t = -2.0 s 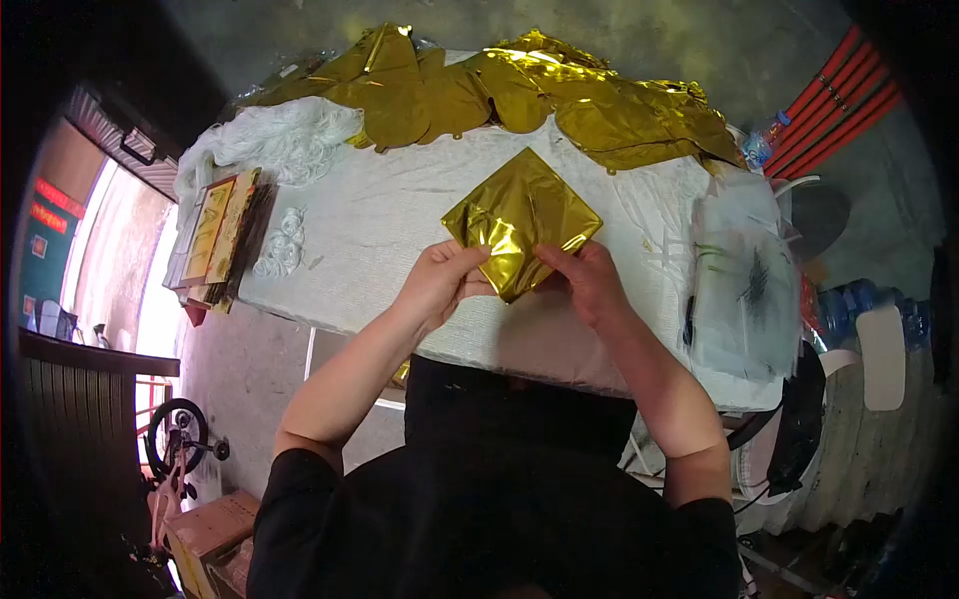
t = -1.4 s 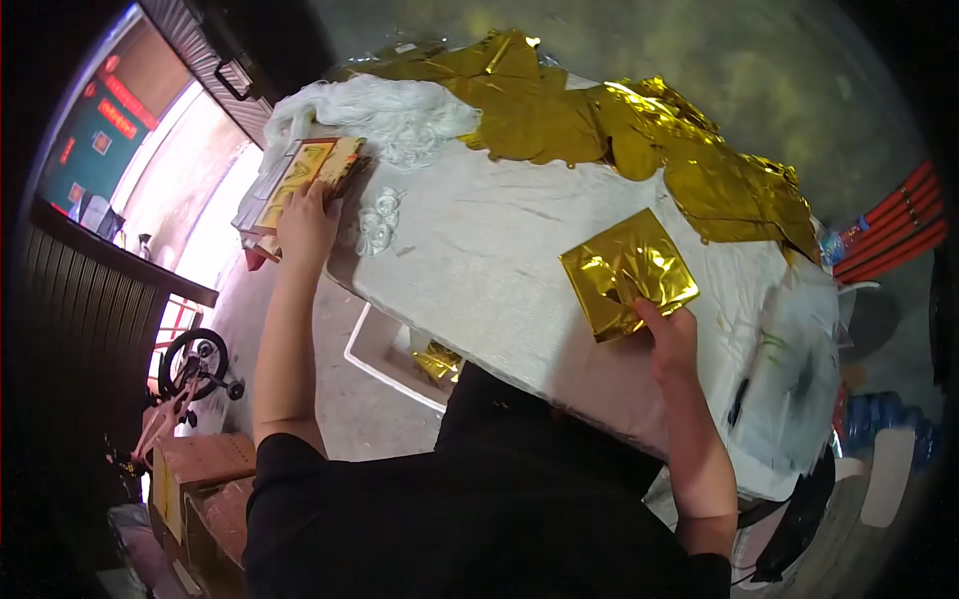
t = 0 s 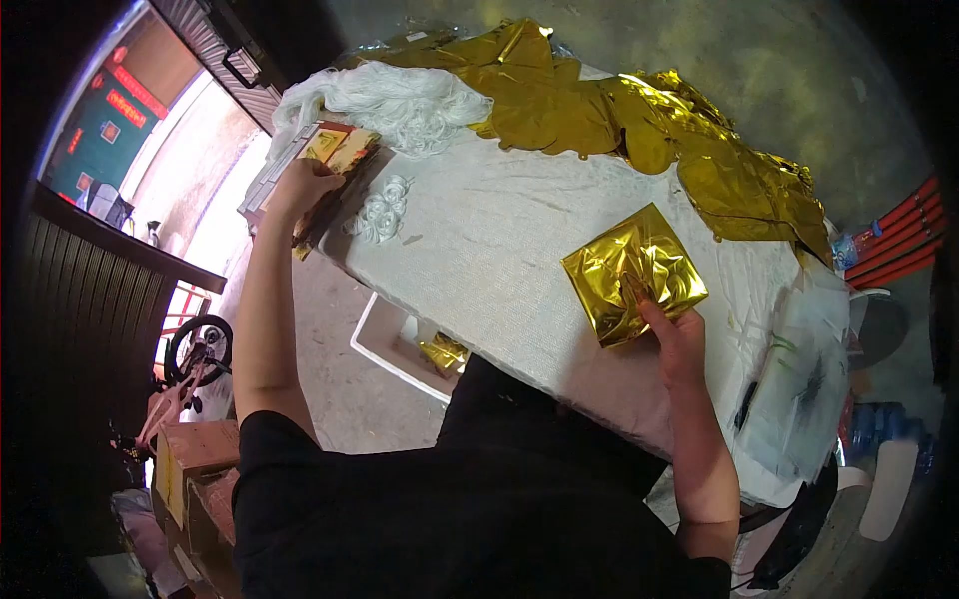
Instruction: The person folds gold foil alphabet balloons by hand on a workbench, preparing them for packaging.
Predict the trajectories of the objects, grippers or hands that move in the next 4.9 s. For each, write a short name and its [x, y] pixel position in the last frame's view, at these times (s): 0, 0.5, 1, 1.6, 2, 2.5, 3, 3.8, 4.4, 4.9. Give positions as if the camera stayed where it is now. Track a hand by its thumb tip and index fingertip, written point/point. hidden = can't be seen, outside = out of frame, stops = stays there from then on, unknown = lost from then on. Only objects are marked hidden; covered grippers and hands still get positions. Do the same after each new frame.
folded gold foil balloon: [636, 272] [635, 273] [634, 272] [674, 263] [717, 258] [695, 262] [688, 261] [709, 258] [618, 300] [624, 317]
cardboard backing card: hidden hidden hidden [454, 158] [554, 275] [609, 313] stops
small white ribbon coil: hidden hidden hidden hidden hidden hidden [386, 185] [594, 279] hidden hidden
left hand: [338, 181]/[328, 181] [378, 139]/[368, 117] [360, 131]/[351, 121] [380, 63]/[368, 55] [539, 195]/[538, 205] [412, 217]/[407, 211] [385, 182]/[385, 171] [578, 273]/[588, 252] [547, 328]/[559, 300] [598, 341]/[623, 302]

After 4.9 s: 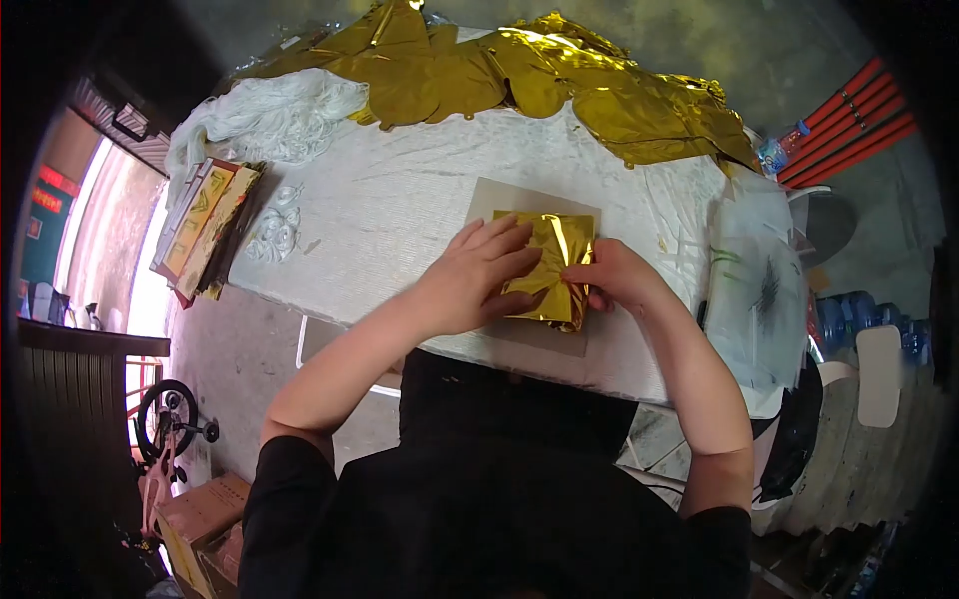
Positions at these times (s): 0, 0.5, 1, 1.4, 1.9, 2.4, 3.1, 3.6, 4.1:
left hand: [520, 299]/[536, 252] [516, 306]/[541, 247] [514, 301]/[542, 244] [507, 308]/[536, 243] [519, 310]/[545, 243] [539, 326]/[563, 285] [553, 321]/[567, 307] [566, 323]/[571, 308] [551, 335]/[570, 322]
right hand: [563, 275]/[566, 276] [581, 271]/[600, 225] [554, 323]/[566, 233] [557, 332]/[571, 228] [593, 257]/[593, 223] [567, 272]/[572, 228] stops

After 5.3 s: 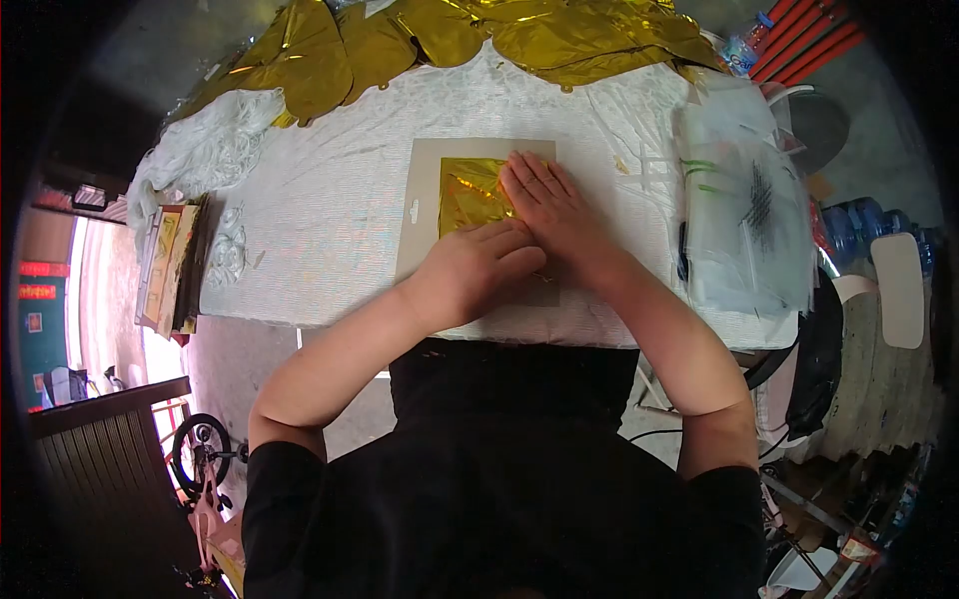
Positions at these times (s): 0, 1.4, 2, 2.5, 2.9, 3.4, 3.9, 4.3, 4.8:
left hand: [529, 282]/[533, 264] [483, 306]/[508, 284] [503, 282]/[509, 265] [503, 281]/[505, 269] [506, 277]/[506, 265] [507, 280]/[507, 273] [507, 280]/[511, 267] [506, 267]/[514, 250] [514, 256]/[515, 241]
right hand: [517, 219]/[506, 168] [507, 226]/[507, 168] [507, 225]/[507, 168] [509, 225]/[507, 168] [513, 225]/[507, 168] [516, 223]/[506, 168] [510, 223]/[506, 168] [522, 214]/[513, 171] [554, 311]/[542, 292]

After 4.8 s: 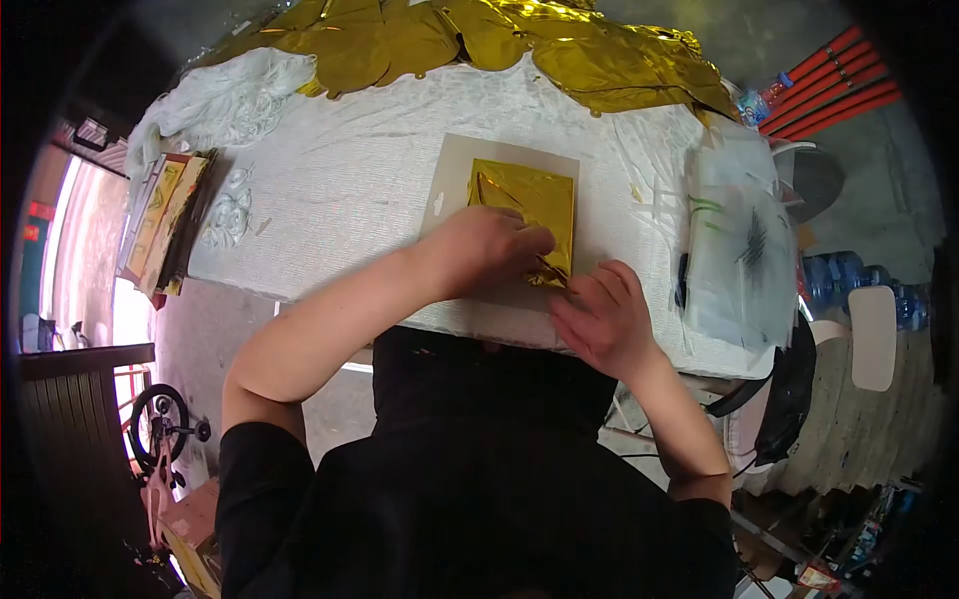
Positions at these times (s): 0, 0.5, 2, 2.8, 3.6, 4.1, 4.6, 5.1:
left hand: [533, 263]/[537, 248] [535, 262]/[531, 252] [515, 289]/[532, 278] [511, 325]/[539, 281] [505, 299]/[523, 255] [486, 277]/[510, 203] [485, 278]/[509, 201] [462, 253]/[457, 180]
right hand: [562, 320]/[557, 300] [559, 319]/[546, 292] [578, 310]/[575, 285] [582, 315]/[570, 291] [535, 234]/[542, 181] [540, 230]/[543, 181] [513, 234]/[530, 177] [509, 242]/[532, 181]

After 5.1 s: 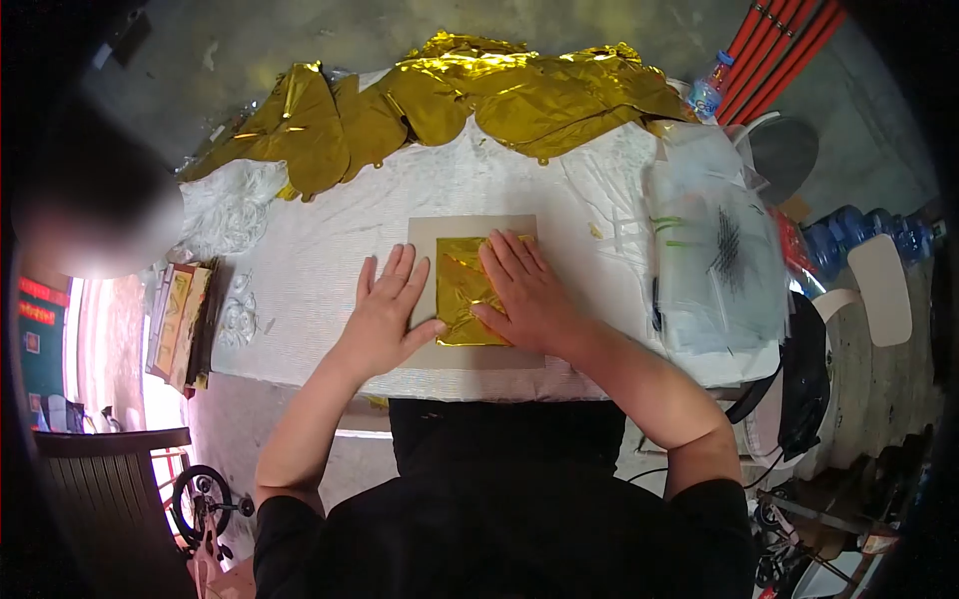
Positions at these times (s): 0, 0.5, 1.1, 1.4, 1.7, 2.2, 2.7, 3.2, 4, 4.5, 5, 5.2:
folded gold foil balloon: [478, 291] [501, 267] stops
clear plastic bag with printed warning: hidden hidden [717, 247] [630, 190] [411, 203] [368, 259] [311, 291] [385, 276] [371, 272] [360, 280] stops
left hand: [439, 327]/[422, 262] [488, 255]/[478, 224] [664, 283]/[660, 276] [551, 233]/[547, 222] [313, 249]/[306, 251] [321, 341]/[315, 325] [280, 233]/[261, 230] [371, 258]/[380, 225] [456, 257]/[441, 243] [402, 254]/[391, 229] [398, 291]/[387, 254] [394, 282]/[380, 255]
right hand: [479, 308]/[488, 248] [513, 287]/[527, 230] [521, 274]/[523, 224] [514, 294]/[522, 238] [515, 285]/[527, 229] [517, 285]/[525, 226] [516, 283]/[528, 226] [517, 286]/[526, 230] [517, 285]/[524, 227] [484, 284]/[487, 226] stops

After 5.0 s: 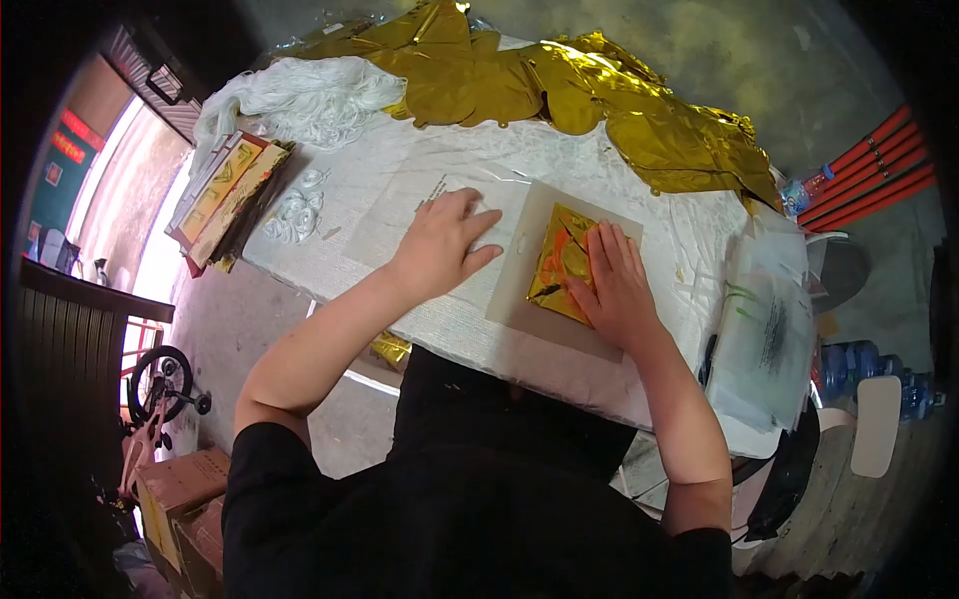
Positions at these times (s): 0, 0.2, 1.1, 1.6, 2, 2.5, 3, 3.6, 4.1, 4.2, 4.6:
clear plastic bag with printed warning: [427, 225] [426, 224] [416, 210] [421, 217] [416, 221] [407, 189] [402, 185] [402, 185] [402, 185] [400, 183] [423, 220]
left hand: [492, 252]/[495, 212] [490, 242]/[485, 210] [461, 198]/[468, 186] [447, 207]/[460, 202] [465, 203]/[467, 196] [587, 153]/[584, 158] [669, 286]/[681, 284] [471, 231]/[477, 208] [509, 225]/[502, 201] [488, 224]/[479, 196] [498, 302]/[494, 265]

